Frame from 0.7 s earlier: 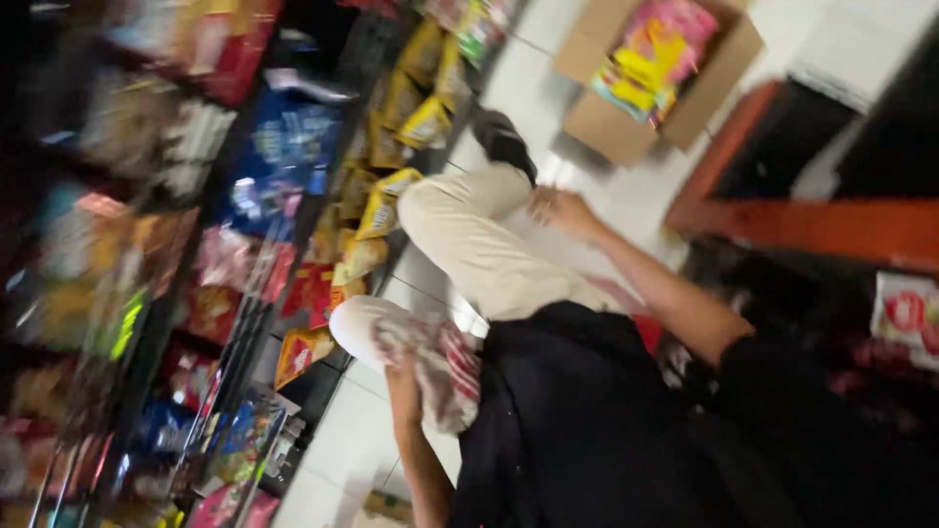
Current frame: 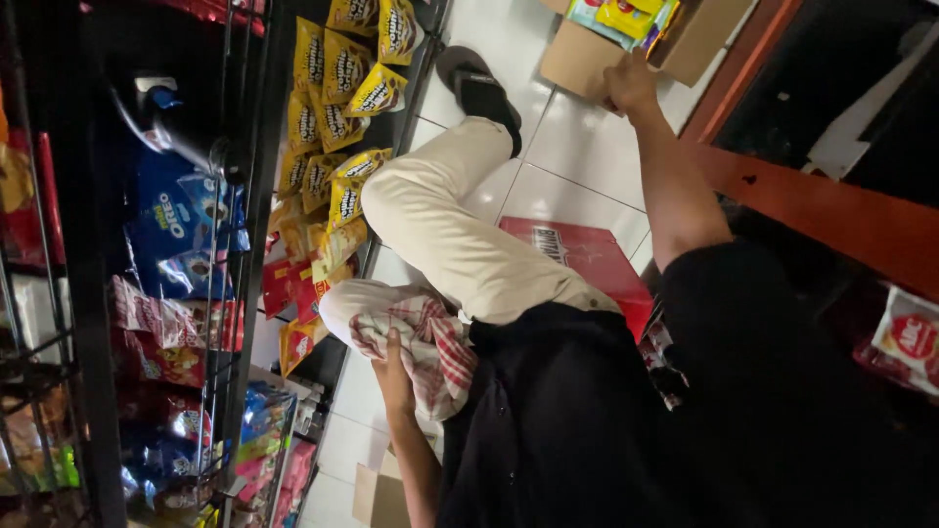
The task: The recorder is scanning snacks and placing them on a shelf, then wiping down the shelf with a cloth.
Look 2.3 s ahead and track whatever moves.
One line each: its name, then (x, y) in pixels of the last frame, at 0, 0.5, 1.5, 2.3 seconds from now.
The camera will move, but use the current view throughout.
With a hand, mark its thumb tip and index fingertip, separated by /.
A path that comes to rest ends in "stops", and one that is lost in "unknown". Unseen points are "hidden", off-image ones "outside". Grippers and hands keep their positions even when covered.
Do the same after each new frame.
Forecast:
open cardboard box of snack packets: (634, 21) (648, 29) (603, 134) (559, 146)
left hand: (393, 333)/(383, 320) (405, 317)/(368, 302) (409, 318)/(389, 311) (401, 312)/(378, 294)
right hand: (609, 73)/(627, 57) (607, 94)/(649, 53) (608, 237)/(615, 229) (586, 199)/(594, 198)

